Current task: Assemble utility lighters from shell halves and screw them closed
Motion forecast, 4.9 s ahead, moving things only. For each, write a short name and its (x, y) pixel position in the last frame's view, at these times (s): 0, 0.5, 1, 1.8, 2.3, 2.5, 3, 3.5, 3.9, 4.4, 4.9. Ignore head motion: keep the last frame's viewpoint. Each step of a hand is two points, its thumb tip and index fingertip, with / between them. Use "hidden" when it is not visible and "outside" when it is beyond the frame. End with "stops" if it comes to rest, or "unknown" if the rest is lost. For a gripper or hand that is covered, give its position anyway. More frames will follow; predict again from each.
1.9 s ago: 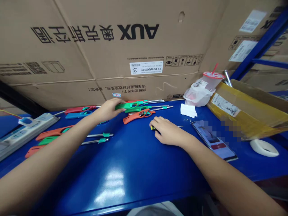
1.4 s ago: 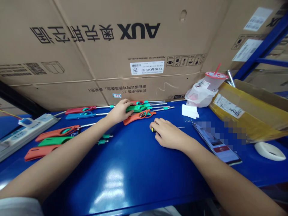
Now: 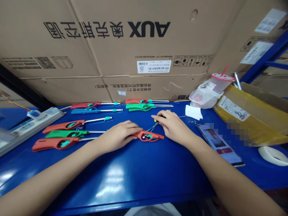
orange lighter cover shell half: (145, 135) (145, 153) (142, 146) (144, 136) (143, 136) (143, 136) (143, 136) (143, 136) (143, 136) (142, 136) (142, 134)
orange lighter base shell half: (150, 139) (153, 159) (149, 155) (146, 152) (149, 153) (153, 152) (154, 151) (153, 151) stops
metal lighter nozzle with wired igniter: (158, 122) (161, 135) (164, 131) (165, 145) (173, 148) (179, 147) (183, 146) (180, 146) (181, 146) (177, 145) (178, 145)
clear lighter gas tank: hidden hidden hidden (137, 148) (140, 149) (145, 149) (146, 147) (145, 147) stops
teal plastic trigger: (149, 137) (151, 157) (154, 156) (154, 156) (157, 155) (161, 155) (163, 153) (162, 153) stops
left hand: (137, 136)/(144, 132) (138, 152)/(147, 147) (137, 150)/(144, 142) (142, 130)/(145, 131) (141, 156)/(142, 147) (145, 154)/(146, 147) (148, 153)/(148, 147) (146, 153)/(147, 147) (146, 153)/(147, 148) (141, 146)/(141, 139) (135, 139)/(134, 134)
right hand: (162, 122)/(151, 118) (158, 125)/(151, 126) (167, 133)/(161, 134) (162, 146)/(171, 143) (171, 149)/(174, 149) (178, 147)/(177, 143) (190, 136)/(197, 134) (178, 144)/(179, 142) (193, 133)/(194, 131) (180, 144)/(178, 140) (178, 148)/(174, 144)

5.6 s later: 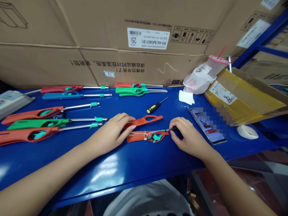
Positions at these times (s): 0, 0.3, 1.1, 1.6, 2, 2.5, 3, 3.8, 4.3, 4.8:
orange lighter cover shell half: (142, 121) (139, 121) (137, 120) (137, 120) (137, 120) (137, 120) (133, 116) (139, 119) (138, 124) (138, 124)
orange lighter base shell half: (147, 137) (147, 137) (143, 135) stops
metal lighter nozzle with wired igniter: (172, 129) (173, 130) (166, 122) (160, 122) (161, 121) (154, 122) (156, 118) (158, 113) (161, 113) (159, 117)
clear lighter gas tank: (138, 134) (138, 134) (134, 132) (134, 127) (136, 124) (134, 124) (134, 124) (134, 113) (134, 112) (133, 118)
teal plastic trigger: (156, 138) (156, 138) (152, 135) (152, 135) (151, 134) (155, 117) hidden hidden (156, 111) (156, 111)
left hand: (135, 127)/(136, 123) (134, 126)/(135, 120) (135, 139)/(134, 132) (133, 130)/(134, 129) (136, 136)/(134, 131) (134, 139)/(134, 134) (123, 119)/(123, 114) (129, 140)/(129, 132) (129, 122)/(134, 118) (131, 121)/(134, 115)
right hand: (173, 131)/(171, 130) (172, 132)/(170, 132) (169, 124)/(164, 122) (153, 123)/(151, 124) (153, 124)/(152, 124) (155, 120)/(158, 119) (149, 141)/(148, 133) (158, 112)/(157, 114) (156, 111)/(154, 109) (149, 115)/(148, 116)

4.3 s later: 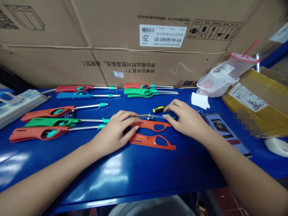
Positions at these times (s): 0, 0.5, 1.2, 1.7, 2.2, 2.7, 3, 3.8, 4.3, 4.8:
orange lighter base shell half: (152, 142) (152, 142) (152, 142) (152, 142) (152, 142) (152, 142) (152, 142) (149, 142) (146, 138) (145, 137)
metal lighter nozzle with wired igniter: (172, 118) (169, 123) (168, 126) (168, 128) (168, 129) (166, 126) (170, 124) (175, 124) (176, 135) (175, 133)
clear lighter gas tank: (143, 116) (141, 121) (141, 125) (144, 127) (144, 128) (136, 120) (137, 116) stops
left hand: (137, 127)/(142, 122) (140, 125)/(142, 119) (140, 128)/(145, 124) (141, 129)/(145, 127) (140, 130)/(145, 128) (135, 122)/(138, 119) (139, 127)/(142, 122) (139, 131)/(139, 129) (141, 144)/(141, 136) (139, 143)/(137, 135)
right hand: (166, 116)/(164, 113) (159, 119)/(157, 121) (154, 125)/(155, 129) (155, 127)/(156, 131) (155, 128)/(157, 133) (156, 127)/(155, 128) (172, 122)/(171, 122) (167, 125)/(168, 124) (170, 139)/(171, 137) (170, 137)/(170, 136)

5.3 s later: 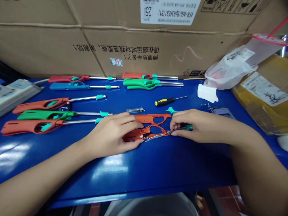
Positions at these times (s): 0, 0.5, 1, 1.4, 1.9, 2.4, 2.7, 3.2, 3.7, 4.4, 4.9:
metal lighter nozzle with wired igniter: (179, 128) (178, 128) (178, 128) (178, 128) (178, 128) (177, 128) (177, 129) (175, 132) stops
right hand: (174, 133)/(173, 134) (173, 129)/(172, 135) (172, 130)/(173, 133) (172, 131)/(171, 131) (174, 131)/(171, 132) (174, 130)/(174, 131) (175, 132)/(175, 134) (173, 135)/(178, 137) (171, 137)/(175, 136) (167, 134)/(169, 132) (165, 135)/(163, 135)

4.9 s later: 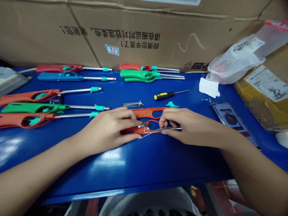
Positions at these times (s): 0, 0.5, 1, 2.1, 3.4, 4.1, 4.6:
left hand: (139, 135)/(142, 128) (139, 135)/(142, 126) (139, 134)/(141, 127) (140, 133)/(142, 128) (144, 130)/(145, 126) (143, 128)/(144, 126) (143, 126)/(144, 125)

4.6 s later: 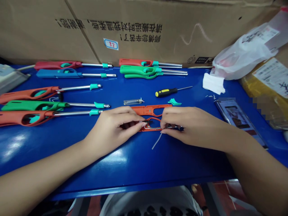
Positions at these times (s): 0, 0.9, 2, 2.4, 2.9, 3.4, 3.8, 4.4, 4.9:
orange lighter base shell half: (146, 126) (143, 128) stops
teal plastic trigger: (174, 102) (174, 102) (174, 102) (173, 102) (156, 103) (152, 123) (151, 126) stops
left hand: (144, 124)/(145, 123) (142, 127)/(148, 121) (141, 133)/(146, 125) (140, 133)/(145, 125) (139, 119)/(144, 113) (139, 128)/(143, 124) stops
right hand: (165, 130)/(166, 133) (153, 124)/(146, 124) (155, 128)/(150, 129) (178, 105)/(178, 99) (164, 107)/(164, 110) (166, 123)/(162, 128) (164, 126)/(162, 132) (160, 128)/(161, 133) (162, 131)/(163, 135)

